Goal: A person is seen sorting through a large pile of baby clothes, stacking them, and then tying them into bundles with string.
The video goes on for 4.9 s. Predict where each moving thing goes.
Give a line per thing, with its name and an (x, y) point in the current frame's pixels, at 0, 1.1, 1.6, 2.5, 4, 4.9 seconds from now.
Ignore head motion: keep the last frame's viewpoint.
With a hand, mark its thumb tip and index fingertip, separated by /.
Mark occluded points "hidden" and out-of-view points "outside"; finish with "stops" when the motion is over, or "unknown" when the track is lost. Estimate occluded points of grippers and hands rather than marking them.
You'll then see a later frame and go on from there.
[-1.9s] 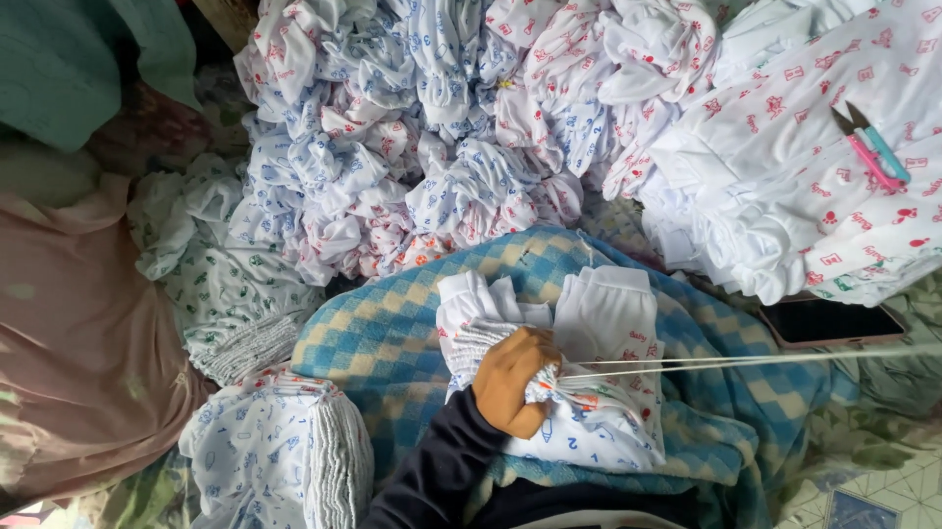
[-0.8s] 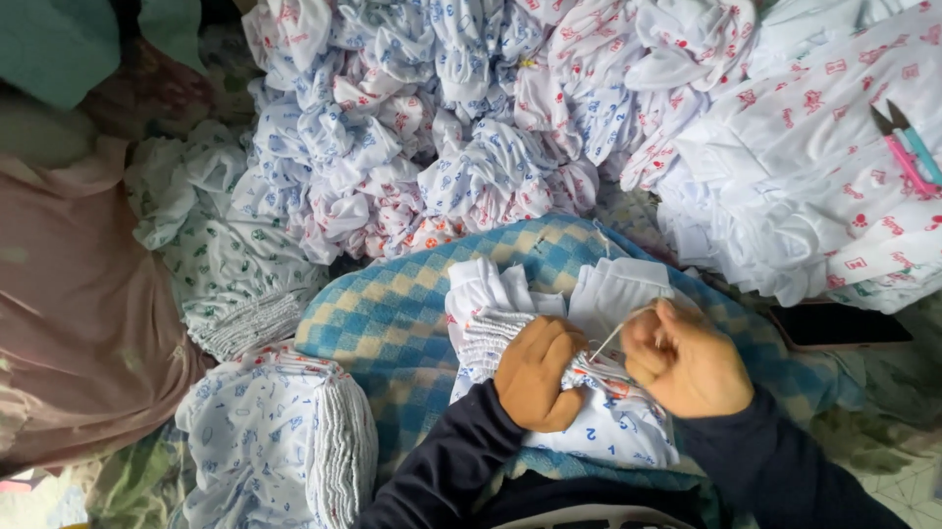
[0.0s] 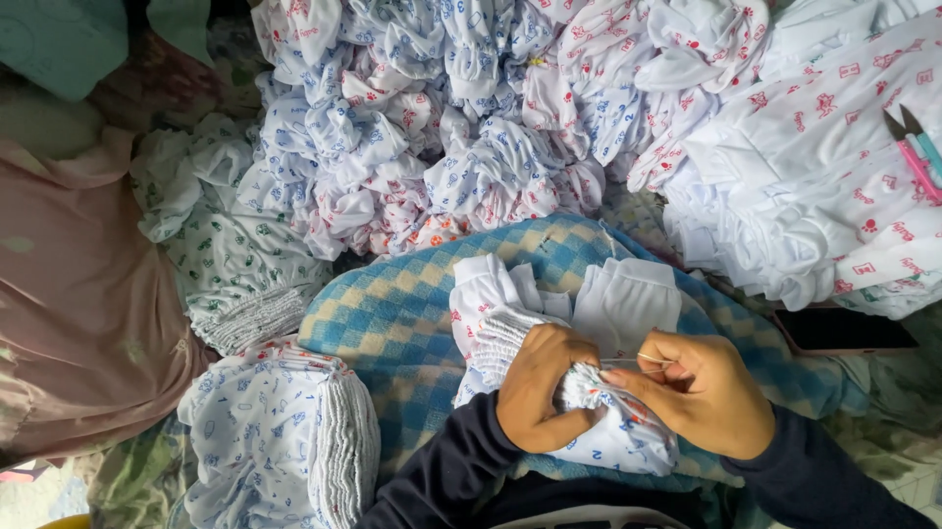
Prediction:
white string with needle: (633, 359) (626, 314) (621, 321) (705, 316) (756, 318) (707, 326)
left hand: (603, 402)/(597, 368) (606, 361)/(603, 333) (604, 358)/(603, 333) (589, 353)/(595, 332) (588, 358)/(595, 338) (579, 363)/(589, 342)
right hand: (614, 379)/(674, 391) (637, 307)/(642, 314) (626, 309)/(633, 318) (687, 262)/(708, 244) outside (773, 346)/(770, 336)

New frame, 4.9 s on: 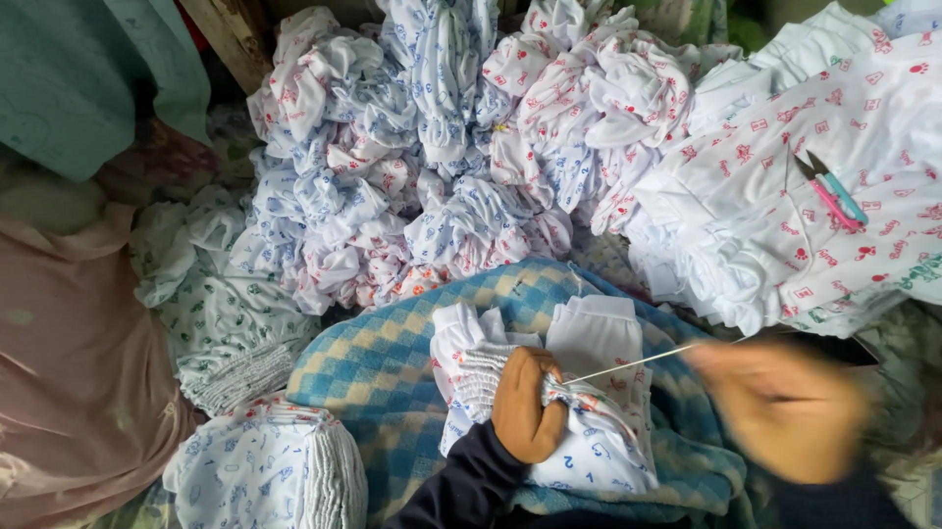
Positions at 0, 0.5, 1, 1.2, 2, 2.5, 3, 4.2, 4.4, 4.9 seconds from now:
stack of printed baby pants: (551, 400) (595, 424) (572, 449) (555, 439) stops
pink and blue thread snips: (832, 193) (832, 193) (871, 200) (820, 311) (602, 417) (595, 412) (649, 386) (707, 420) (720, 411) (868, 420)
white string with needle: (662, 356) (721, 352) (654, 388) (642, 384) (679, 379) (679, 379) (822, 236) stops
left hand: (550, 398)/(558, 378) (578, 442)/(576, 426) (579, 417)/(581, 414) (589, 402)/(589, 404) (584, 393)/(588, 395) (580, 388)/(583, 390) (597, 357)/(603, 357) (639, 397)/(631, 412) (634, 382)/(630, 398) (663, 386)/(658, 390)
right hand: (718, 369)/(715, 360) (822, 301)/(851, 275) (876, 167)/(856, 171) (816, 320)/(794, 308) (583, 423)/(565, 392) (577, 418)/(570, 414) (598, 382)/(594, 380) (636, 429)/(685, 440) (643, 420)/(687, 424) (766, 395)/(783, 387)

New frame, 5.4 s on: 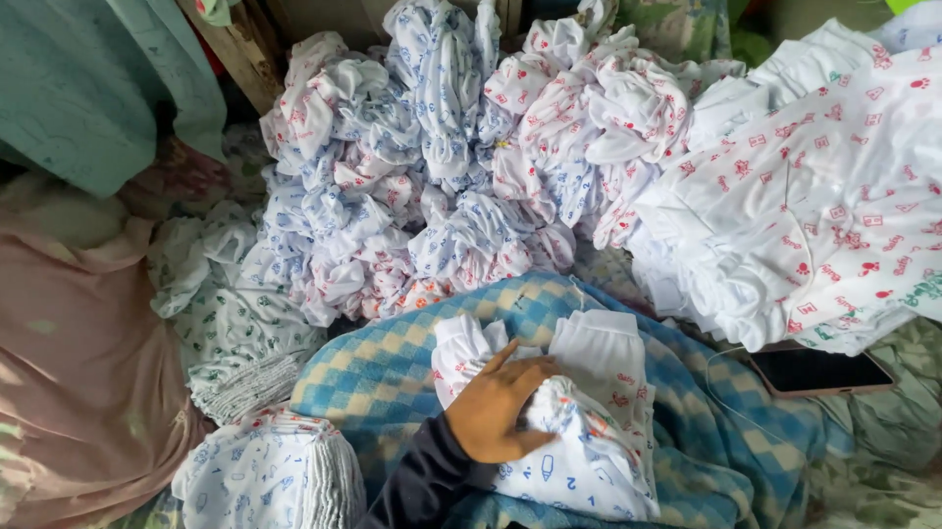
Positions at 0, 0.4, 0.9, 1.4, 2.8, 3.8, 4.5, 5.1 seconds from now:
stack of printed baby pants: (556, 419) (530, 430) (508, 376) (327, 263) (447, 275) (499, 436) (491, 416) (492, 416)
pink and blue thread snips: (733, 429) (631, 425) (709, 306) (620, 380) (620, 380) hidden hidden hidden
left hand: (554, 440)/(563, 376) (529, 452)/(545, 379) (447, 379)/(460, 369) (371, 321)/(352, 286) (376, 184)/(390, 168) (457, 403)/(468, 374) (519, 399)/(526, 343) (521, 392)/(527, 342)

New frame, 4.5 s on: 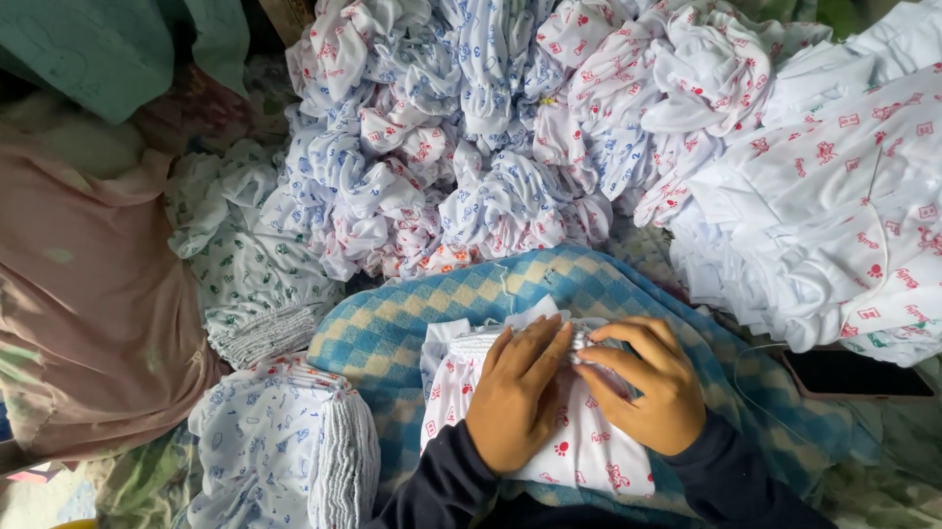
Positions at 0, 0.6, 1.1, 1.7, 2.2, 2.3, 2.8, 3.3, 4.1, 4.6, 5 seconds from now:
left hand: (554, 380)/(570, 324) (556, 373)/(570, 323) (560, 373)/(570, 325) (551, 388)/(566, 336) (536, 399)/(555, 349) (527, 405)/(544, 353) (518, 410)/(532, 353) (527, 403)/(539, 347) (526, 411)/(553, 358) (504, 412)/(532, 364) (510, 410)/(537, 362)
right hand: (579, 359)/(582, 353) (577, 354)/(582, 327) (573, 361)/(581, 341) (572, 377)/(568, 360) (577, 367)/(571, 360) (585, 345)/(582, 329) (569, 346)/(567, 328) (561, 363)/(562, 355) (589, 366)/(566, 366) (577, 358)/(585, 345) (578, 358)/(574, 346)

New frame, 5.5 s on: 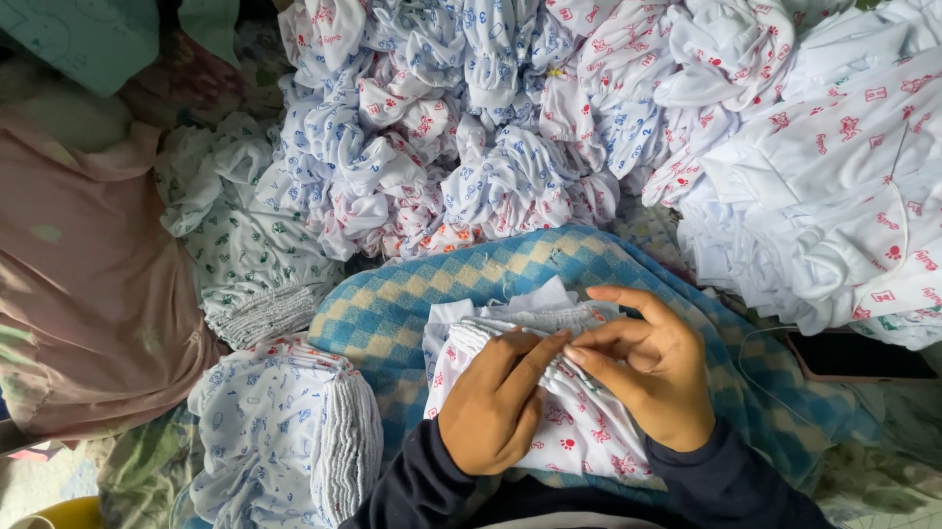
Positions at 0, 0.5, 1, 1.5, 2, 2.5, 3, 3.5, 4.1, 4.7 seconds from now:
left hand: (530, 386)/(560, 335) (529, 390)/(558, 331) (519, 403)/(553, 345) (522, 397)/(554, 343) (524, 392)/(549, 335) (521, 399)/(546, 337) (516, 394)/(547, 331) (503, 402)/(537, 346) (513, 406)/(541, 341) (520, 401)/(551, 335)
right hand: (571, 355)/(585, 297) (591, 336)/(566, 313) (582, 332)/(591, 320) (573, 322)/(569, 304) (574, 321)/(572, 304) (560, 361)/(572, 321) (566, 357)/(556, 330) (591, 319)/(582, 302) (584, 335)/(592, 330) (561, 355)/(550, 348)

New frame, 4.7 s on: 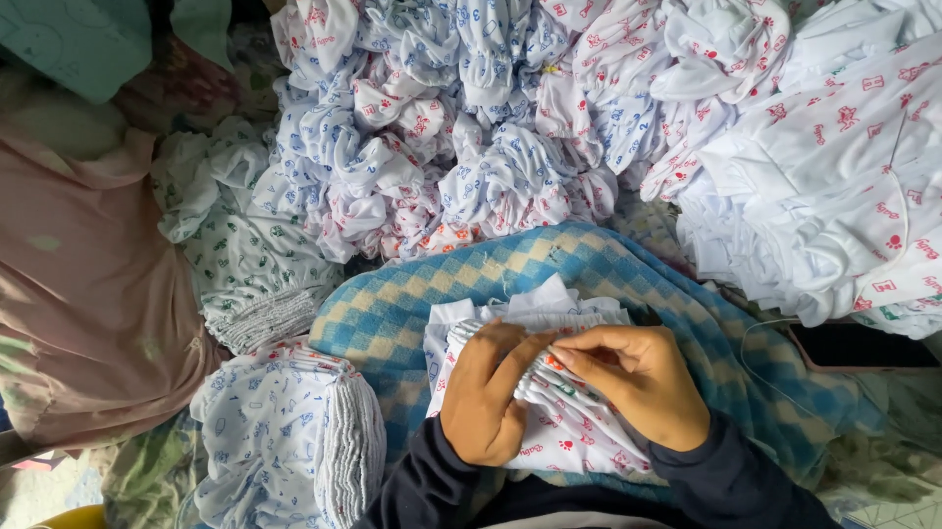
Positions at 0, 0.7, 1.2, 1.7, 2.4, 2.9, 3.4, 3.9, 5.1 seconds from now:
left hand: (520, 404)/(551, 336) (496, 435)/(547, 357) (484, 435)/(531, 358) (501, 435)/(540, 354) (514, 429)/(542, 343) (512, 429)/(542, 347) (516, 425)/(546, 338) (498, 465)/(537, 377) (523, 429)/(548, 343)
right hand: (561, 355)/(550, 348) (585, 331)/(564, 320) (591, 345)/(583, 325) (588, 348)/(585, 326) (572, 356)/(564, 327) (558, 369)/(558, 340) (571, 367)/(554, 331) (572, 307)/(548, 305) (566, 369)/(563, 318)

